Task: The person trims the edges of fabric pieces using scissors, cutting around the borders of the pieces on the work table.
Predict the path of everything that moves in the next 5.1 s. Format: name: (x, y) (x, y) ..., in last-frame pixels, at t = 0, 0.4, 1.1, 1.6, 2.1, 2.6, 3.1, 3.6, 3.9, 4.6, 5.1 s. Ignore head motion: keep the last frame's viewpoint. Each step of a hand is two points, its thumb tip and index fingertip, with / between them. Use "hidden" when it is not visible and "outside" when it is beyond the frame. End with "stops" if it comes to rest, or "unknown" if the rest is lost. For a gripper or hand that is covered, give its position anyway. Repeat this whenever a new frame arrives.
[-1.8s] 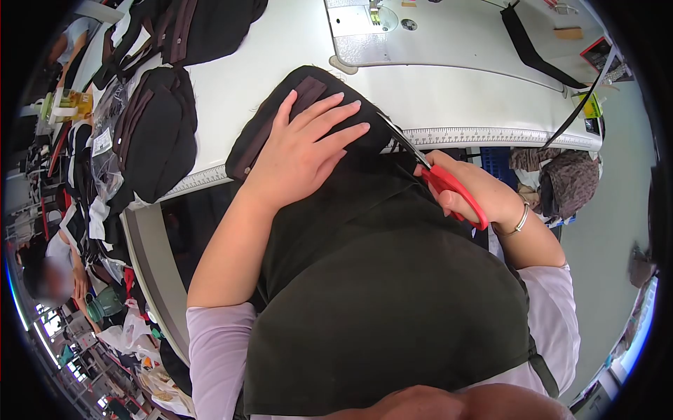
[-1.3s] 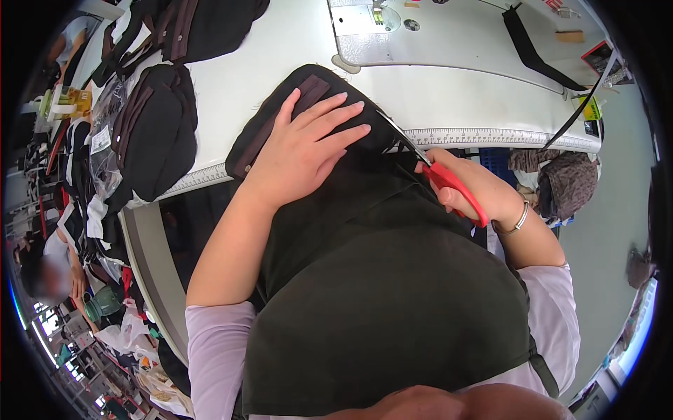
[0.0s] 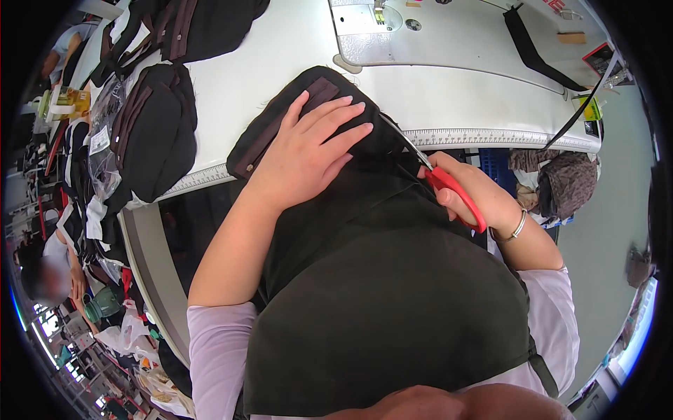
red-handled scissors: (432, 169) (428, 169) (427, 166) (441, 170) (422, 161) (448, 163) (441, 174) (444, 176) (440, 174) stops
black fabric panel with brown zipper: (317, 138) (320, 141) (324, 141) (320, 142) (325, 143) (303, 133) (294, 134) (317, 133) (331, 145) stops
right hand: (435, 195)/(424, 177) (434, 201)/(421, 172) (429, 190)/(419, 172) (456, 187)/(427, 179) (423, 173)/(409, 173) (466, 160)/(427, 165) (458, 197)/(420, 176) (457, 194)/(424, 180) (450, 198)/(422, 177) (437, 206)/(422, 173) (438, 208)/(427, 174)

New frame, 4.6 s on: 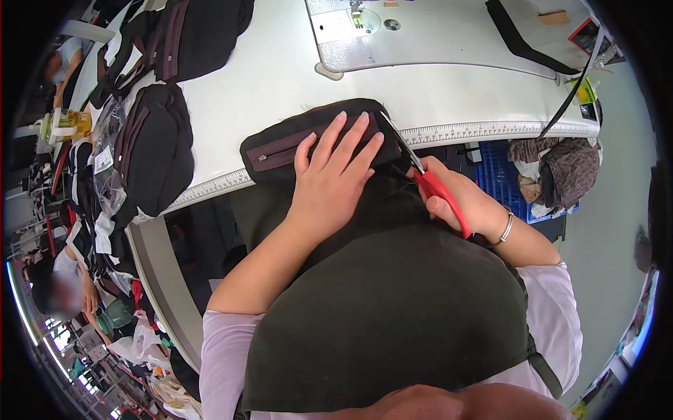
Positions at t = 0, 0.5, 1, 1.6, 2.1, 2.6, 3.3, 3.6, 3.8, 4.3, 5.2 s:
right hand: (424, 205)/(413, 173) (426, 207)/(418, 173) (423, 212)/(418, 174) (423, 207)/(421, 174) (433, 207)/(419, 180) (427, 199)/(415, 173) (430, 198)/(418, 171) (430, 194)/(419, 171) (433, 196)/(424, 171) (442, 206)/(426, 174) (441, 203)/(429, 172)

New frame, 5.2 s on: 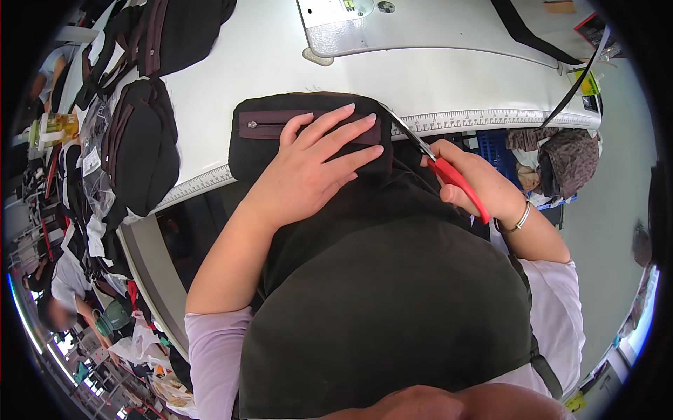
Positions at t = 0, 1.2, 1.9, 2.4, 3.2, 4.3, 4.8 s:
red-handled scissors: (434, 161) (440, 170) (427, 159) (428, 159) (427, 162) (424, 167) (413, 165)
black fabric panel with brown zipper: (309, 143) (295, 137) (296, 135) (295, 136) (295, 138) hidden hidden
left hand: (343, 174)/(376, 151) (345, 155)/(370, 122) (338, 144)/(354, 127) (336, 147)/(350, 133) (337, 156)/(352, 144) unknown
right hand: (441, 198)/(427, 162) (461, 211)/(434, 173) (430, 206)/(424, 158) (432, 203)/(425, 159) (439, 208)/(423, 163) (436, 209)/(419, 168) (418, 203)/(409, 164)

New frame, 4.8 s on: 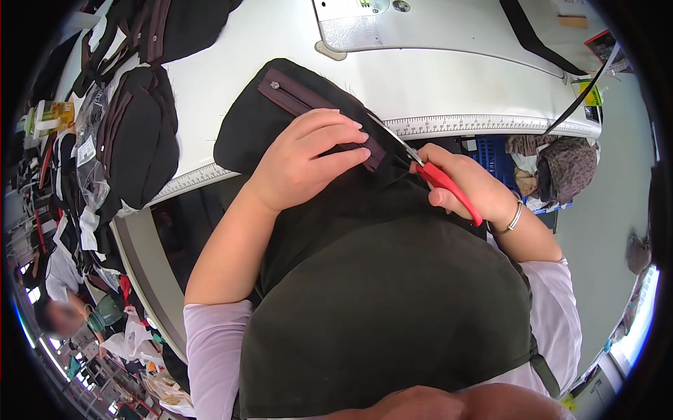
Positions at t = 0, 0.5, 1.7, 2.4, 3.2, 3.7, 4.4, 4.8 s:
red-handled scissors: (423, 166) (421, 165) (407, 151) (442, 163) (451, 81) (440, 100) (440, 133) (452, 149)
black fabric panel with brown zipper: hidden (301, 137) (298, 135) (278, 141) (145, 131) (141, 135) stops
black fabric panel with brown zipper: (186, 25) (186, 25) (186, 25) (186, 25) (186, 25) (179, 3) (275, 111) (293, 121)
right hand: (429, 204)/(416, 164) (435, 206)/(413, 169) (406, 165)/(396, 165) (481, 193)/(415, 160) (475, 119)/(420, 75) (451, 138)/(414, 94) (447, 167)/(410, 119) (452, 174)/(428, 140)

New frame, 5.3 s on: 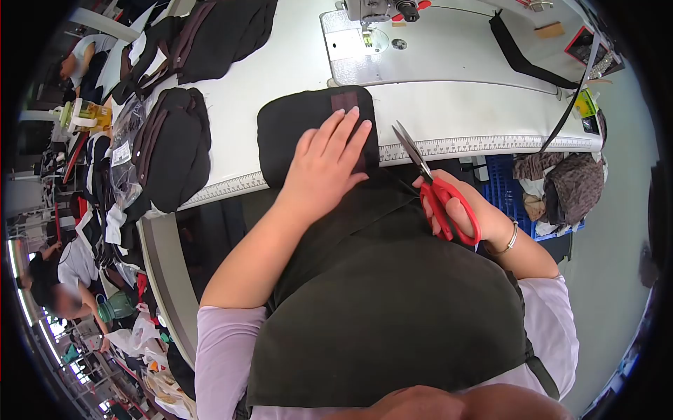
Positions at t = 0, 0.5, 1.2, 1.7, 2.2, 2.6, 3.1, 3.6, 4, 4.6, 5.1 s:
red-handled scissors: (432, 183) (420, 179) (421, 179) (423, 178) (417, 173) (418, 175) (418, 174) (423, 175) stops
black fabric panel with brown zipper: (318, 140) (332, 150) (330, 151) (332, 152) (333, 153) (335, 154) (337, 155) (339, 157) (340, 157) (338, 155) (330, 152)
left hand: (358, 176)/(368, 125) (372, 180)/(378, 134) (374, 185)/(378, 135) unknown
right hand: (449, 202)/(415, 185) (424, 205)/(409, 181) (418, 209)/(413, 179) (422, 208)/(414, 179) (415, 200)/(410, 174) (416, 206)/(410, 172) (415, 199)/(409, 176) (422, 198)/(412, 179) (421, 193)/(412, 176) (428, 196)/(420, 180) (427, 195)/(415, 179)

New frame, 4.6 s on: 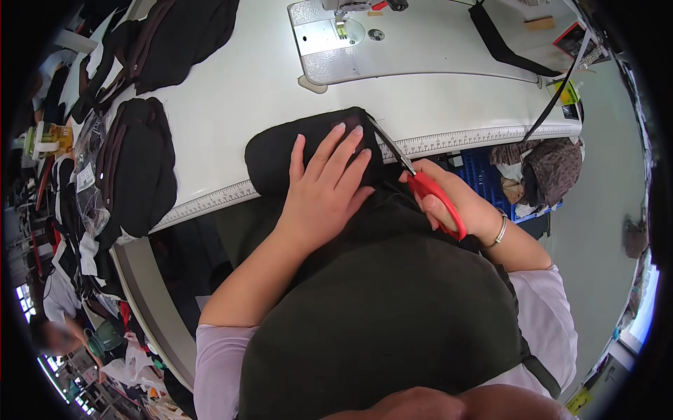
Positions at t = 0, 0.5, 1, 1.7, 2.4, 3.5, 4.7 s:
black fabric panel with brown zipper: (314, 161) (306, 158) (306, 157) (292, 152) (284, 144) (287, 147) hidden
left hand: (361, 189)/(365, 154) (350, 179)/(363, 147) (347, 177)/(362, 147) (335, 176)/(357, 149) (330, 171)/(350, 153) (333, 176)/(355, 161) unknown

